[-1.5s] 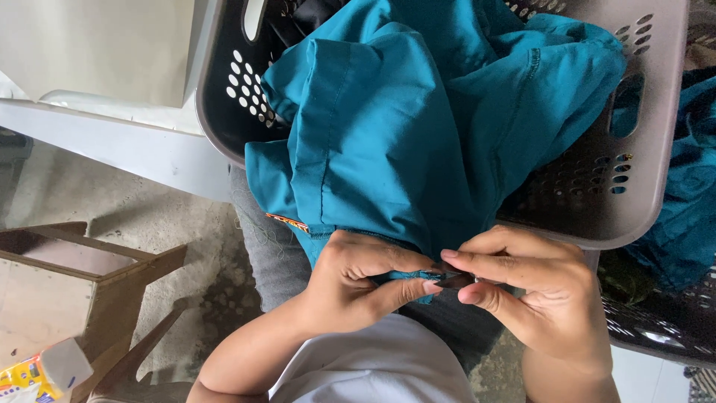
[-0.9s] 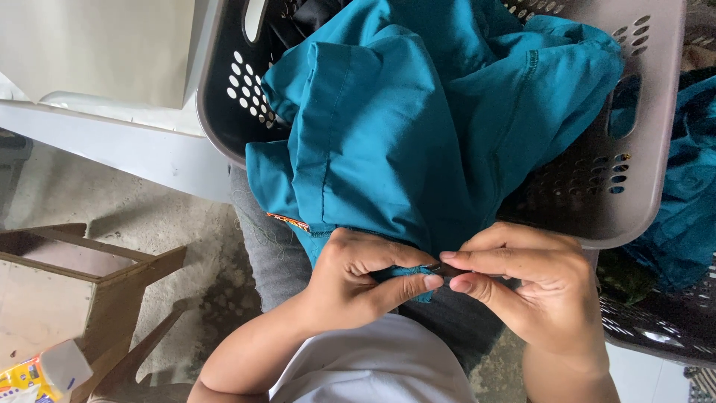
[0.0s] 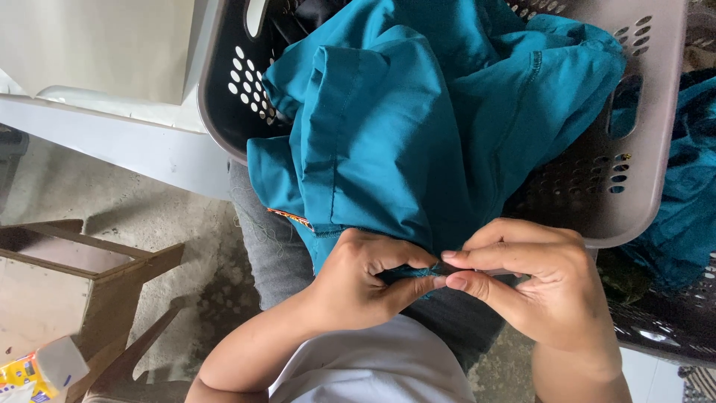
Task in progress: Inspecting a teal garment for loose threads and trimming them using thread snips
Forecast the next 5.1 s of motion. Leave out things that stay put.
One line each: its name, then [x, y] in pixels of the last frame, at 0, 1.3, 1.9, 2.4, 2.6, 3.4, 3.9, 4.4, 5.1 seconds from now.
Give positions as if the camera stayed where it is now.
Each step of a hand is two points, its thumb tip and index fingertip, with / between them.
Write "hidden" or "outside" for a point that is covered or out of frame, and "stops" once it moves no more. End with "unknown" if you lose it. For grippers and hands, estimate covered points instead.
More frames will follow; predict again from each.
black thread snips: [447, 268] [485, 257] [487, 247] [480, 285] [497, 260] [450, 259] [453, 258] [447, 254] [445, 253]
left hand: [444, 282]/[433, 273] [411, 245]/[427, 255] [423, 266]/[435, 254] [428, 274]/[440, 254] [434, 274]/[441, 257] [437, 276]/[444, 257] [439, 275]/[443, 256] [440, 271]/[441, 255] [438, 265]/[441, 253]
right hand: [447, 277]/[447, 259] [442, 253]/[439, 254] [446, 249]/[433, 229] [451, 248]/[445, 249] [479, 306]/[480, 240] [453, 260]/[456, 248] [455, 261]/[461, 250] [445, 261]/[455, 244] [444, 257]/[452, 243]

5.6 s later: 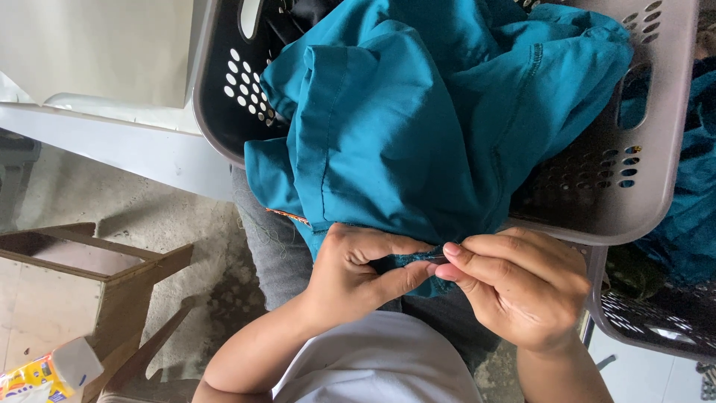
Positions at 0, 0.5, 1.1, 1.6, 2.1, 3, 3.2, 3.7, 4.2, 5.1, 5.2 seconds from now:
teal garment: [417, 125] [418, 125] [417, 125] [418, 125] [424, 125] [419, 87] [423, 68] [458, 59] [448, 55] [444, 39] [448, 45]
black thread snips: [439, 257] [435, 258] [437, 262] [466, 249] [475, 283] [529, 144] [582, 97] outside outside outside outside
left hand: [433, 270]/[433, 256] [431, 267]/[435, 253] [431, 264]/[433, 252] [437, 263]/[433, 251] [404, 264]/[402, 230] [101, 137]/[133, 122] [52, 11]/[91, 30] [359, 82]/outside [274, 8]/outside [174, 73]/[152, 73] [171, 77]/[152, 78]
right hand: [438, 260]/[449, 251] [436, 260]/[443, 249] [436, 267]/[447, 251] [468, 260]/[478, 234] [429, 269]/[433, 254] [507, 118]/[507, 117] outside outside [551, 47]/[546, 29] outside outside

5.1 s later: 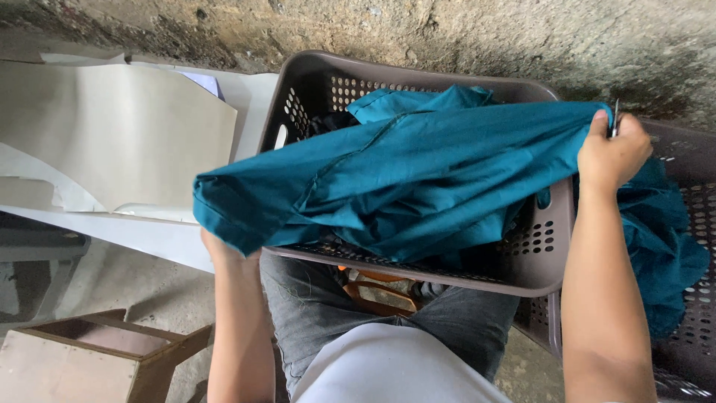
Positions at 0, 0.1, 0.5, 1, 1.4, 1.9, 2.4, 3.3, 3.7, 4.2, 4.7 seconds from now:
teal garment: [397, 170] [400, 173] [396, 176] [410, 178] [413, 176] [415, 182] [398, 173] [430, 178] [410, 196] [394, 204] [376, 212]
black thread snips: [615, 121] [615, 129] [542, 168] [394, 248] [408, 248] [414, 237] [441, 220] [561, 264] [542, 237] [523, 210] [508, 188]
left hand: [238, 204]/[227, 206] [236, 206]/[225, 208] [244, 203]/[238, 203] [247, 220]/[243, 219] [247, 220]/[245, 218] [248, 219]/[247, 216] [240, 205]/[240, 201] [320, 226]/[322, 195] [377, 182]/[388, 183] [346, 168]/[352, 158] [336, 193]/[346, 181]
right hand: [602, 113]/[608, 134] [602, 119]/[606, 137] [467, 159]/[460, 161] [365, 231]/[353, 221] [384, 226]/[376, 225] [378, 226]/[382, 221] [416, 209]/[412, 210] [562, 247]/[541, 251] [453, 304]/[437, 313] [371, 331]/[351, 329] [492, 182]/[527, 160]

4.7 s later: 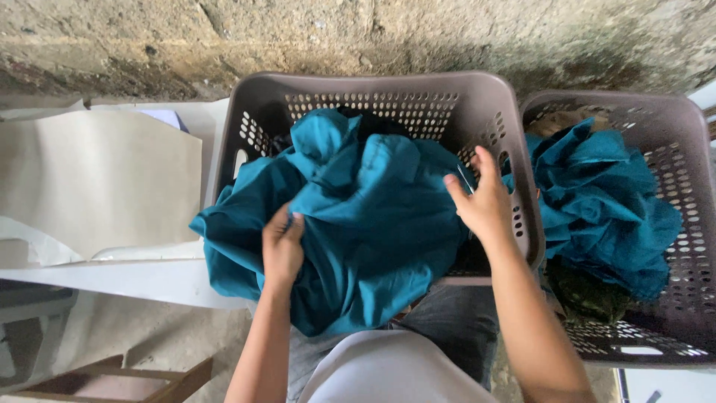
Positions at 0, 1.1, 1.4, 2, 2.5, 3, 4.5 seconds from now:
teal garment: [341, 224] [352, 205] [360, 218] [342, 211] [341, 214] [335, 220] [328, 219]
black thread snips: [467, 181] [566, 145] [531, 157] [541, 203] [517, 220] [536, 225] [464, 237]
left hand: [297, 212]/[306, 198] [244, 160]/[229, 142] [398, 210]/[358, 146] [347, 272]/[340, 250] [387, 279]/[385, 266] [405, 197]/[402, 204] [416, 255]/[381, 197]
right hand: [450, 178]/[480, 150] [523, 142]/[549, 136] [488, 156]/[513, 148] [505, 196]/[531, 189] [495, 220]/[507, 206] [517, 224]/[522, 214] [434, 222]/[449, 193]

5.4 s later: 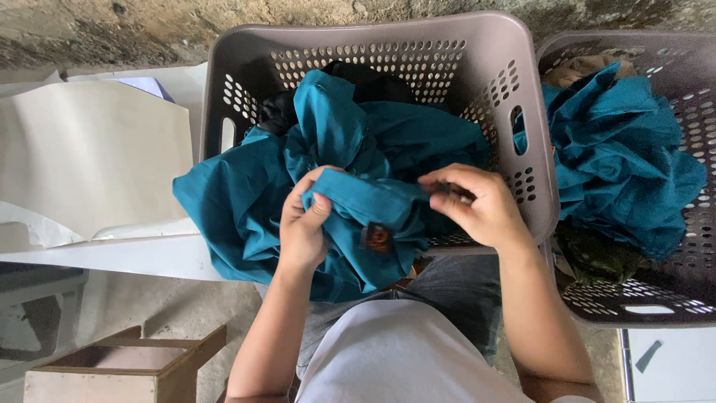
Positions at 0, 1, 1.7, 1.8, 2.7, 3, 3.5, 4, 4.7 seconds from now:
teal garment: [330, 193] [336, 190] [329, 184] [327, 185] [326, 204] [318, 203] [318, 202] [332, 200] [336, 196]
black thread snips: [456, 191] [481, 169] [454, 201] [457, 202] [492, 214] [472, 284] [515, 214] [510, 185] [512, 226]
left hand: [321, 190]/[333, 170] [290, 166]/[260, 137] [356, 189]/[366, 218] [352, 188]/[357, 221] [375, 242]/[362, 283] [377, 228]/[377, 283] [365, 251]/[346, 297] [311, 244]/[333, 214] [363, 268]/[401, 257]
right hand: [425, 194]/[421, 182] [436, 174]/[435, 182] [429, 195]/[423, 164] [404, 216]/[393, 184] [439, 192]/[438, 170] [416, 248]/[414, 234] [501, 191]/[469, 212] [463, 185]/[488, 125] [453, 215]/[523, 146]

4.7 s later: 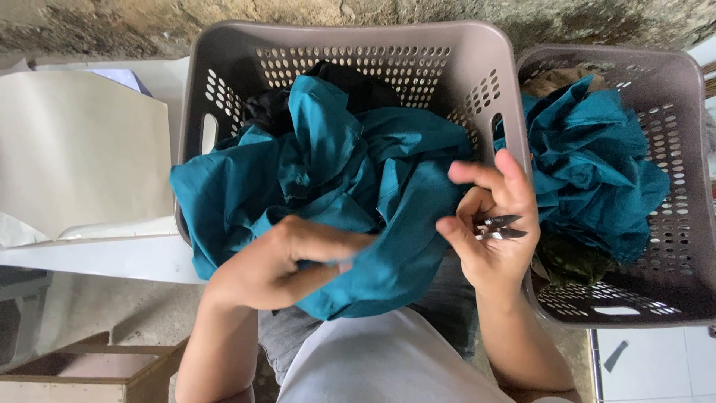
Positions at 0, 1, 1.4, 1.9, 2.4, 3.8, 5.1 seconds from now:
teal garment: [324, 196] [331, 192] [340, 190] [341, 186] [337, 193] stops
black thread snips: [496, 228] [504, 203] [488, 218] [463, 217] [471, 232] [464, 252] [425, 268]
left hand: [350, 269]/[388, 258] [353, 284]/[382, 223] [401, 263]/[417, 255] [362, 241]/[379, 226] [340, 232]/[345, 214] [422, 288]/[413, 274] [410, 266]/[410, 270]
right hand: [439, 217]/[507, 151] [445, 188]/[449, 179] [443, 185]/[462, 164] [435, 214]/[421, 214] [439, 226]/[430, 232] [426, 245]/[421, 251] [427, 276]/[430, 249]

